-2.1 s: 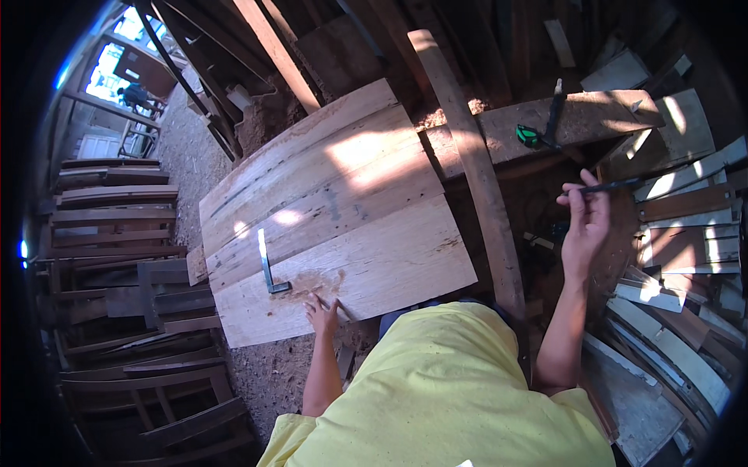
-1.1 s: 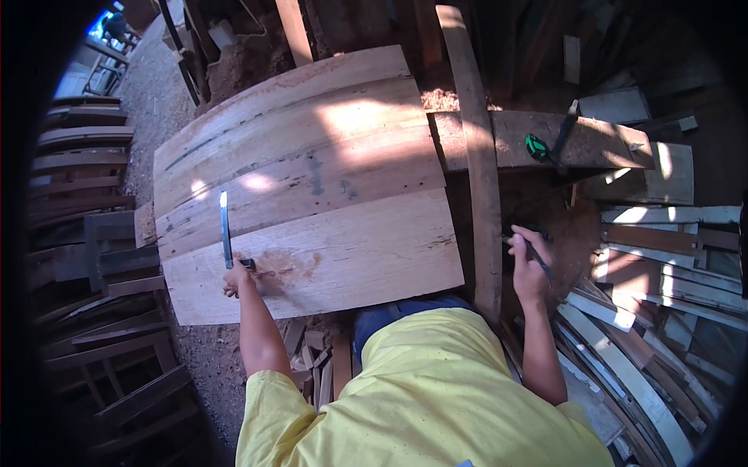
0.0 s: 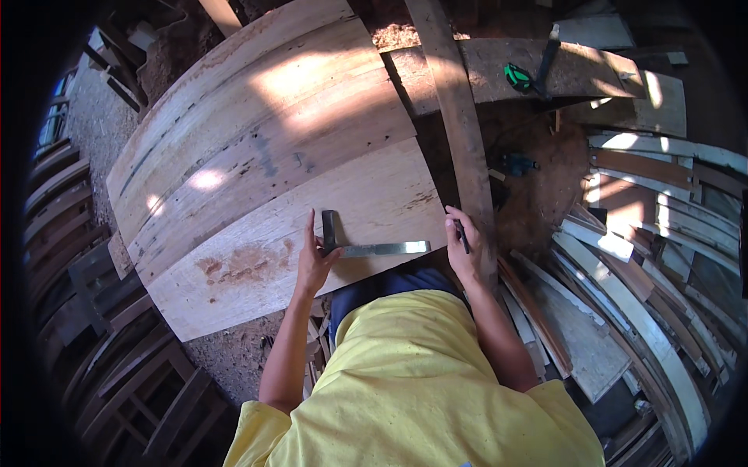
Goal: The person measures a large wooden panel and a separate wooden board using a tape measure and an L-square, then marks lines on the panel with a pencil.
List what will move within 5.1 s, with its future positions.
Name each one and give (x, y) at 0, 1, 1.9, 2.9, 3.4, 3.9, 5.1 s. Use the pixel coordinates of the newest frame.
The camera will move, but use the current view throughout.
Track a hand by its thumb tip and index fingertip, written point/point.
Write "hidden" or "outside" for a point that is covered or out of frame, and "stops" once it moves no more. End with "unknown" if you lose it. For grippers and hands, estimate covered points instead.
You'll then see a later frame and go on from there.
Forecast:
metal L-square with black handle: (365, 250) (367, 178) (364, 172) (370, 167) (351, 178) (340, 180) (352, 179)
black pencil: (462, 236) (444, 181) (443, 181) (445, 182) (457, 173) (410, 175) (412, 179)
left hand: (337, 249)/(321, 219) (330, 208)/(295, 175) (323, 203)/(291, 178) (337, 205)/(294, 175) stops
right hand: (450, 221)/(450, 210) (419, 171)/(426, 156) (414, 171)/(425, 155) (415, 172)/(426, 157) (445, 161)/(443, 146) (385, 178)/(388, 175) (387, 181)/(388, 178)

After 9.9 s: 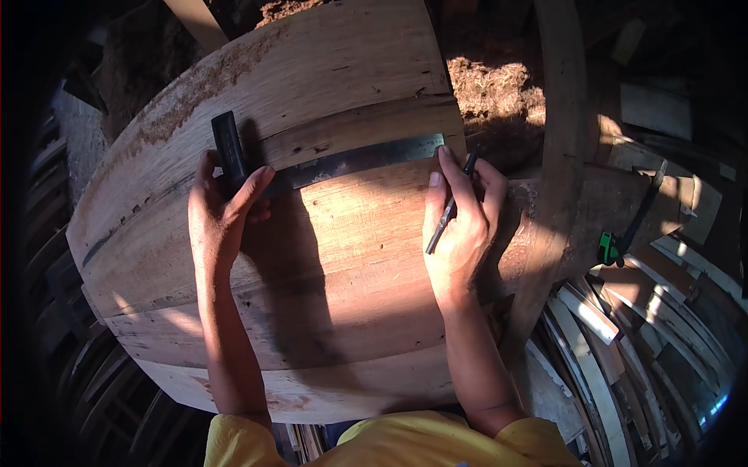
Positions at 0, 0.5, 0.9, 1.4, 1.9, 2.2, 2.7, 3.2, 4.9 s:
metal L-square with black handle: (316, 169) (316, 170) (305, 171) (302, 169) (299, 171) (299, 169) (299, 171) (297, 173) (176, 321)
black pencil: (450, 207) (453, 207) (496, 188) (439, 141) (433, 139) (433, 136) (434, 140) (433, 138) hidden
left hand: (268, 163)/(237, 156) (270, 162)/(239, 157) (272, 163)/(240, 160) (274, 161)/(240, 161) (270, 163)/(240, 159) (272, 164)/(240, 158) (272, 163)/(241, 159) (274, 161)/(238, 161) (239, 371)/(217, 373)
right hand: (438, 178)/(444, 153) (442, 177)/(451, 153) (463, 140)/(454, 112) (386, 142)/(397, 140) (383, 144)/(394, 141) stops

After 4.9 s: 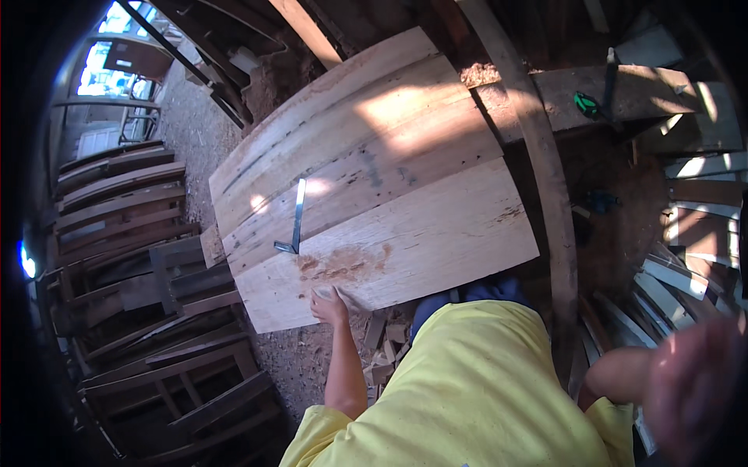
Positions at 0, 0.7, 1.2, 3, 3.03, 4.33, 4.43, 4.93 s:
long narrow wooden plank: (547, 169) (537, 156) (477, 184) (436, 217) (438, 216) (440, 206) (439, 207) (438, 200)
left hand: (331, 289)/(309, 293) (331, 287)/(306, 285) (385, 194)/(364, 170) (406, 124)/(395, 103) (399, 125)/(390, 104) (414, 109)/(395, 91) (415, 110)/(397, 92) (417, 105)/(400, 86)

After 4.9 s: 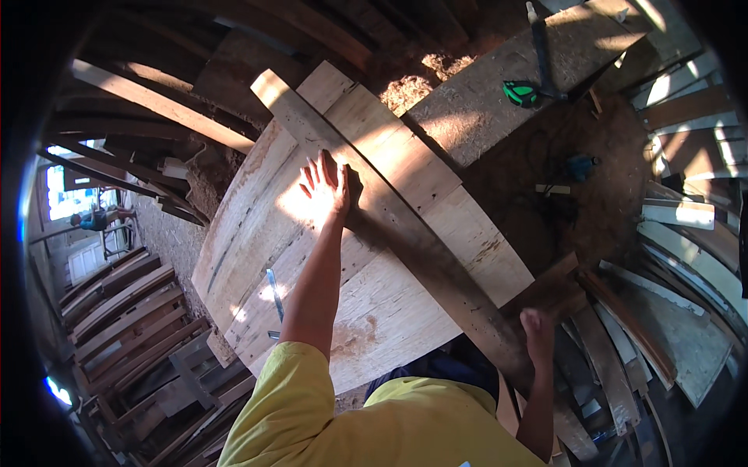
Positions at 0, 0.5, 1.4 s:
right hand: (523, 315)/(524, 317) (508, 339)/(519, 344) (506, 343)/(520, 345)

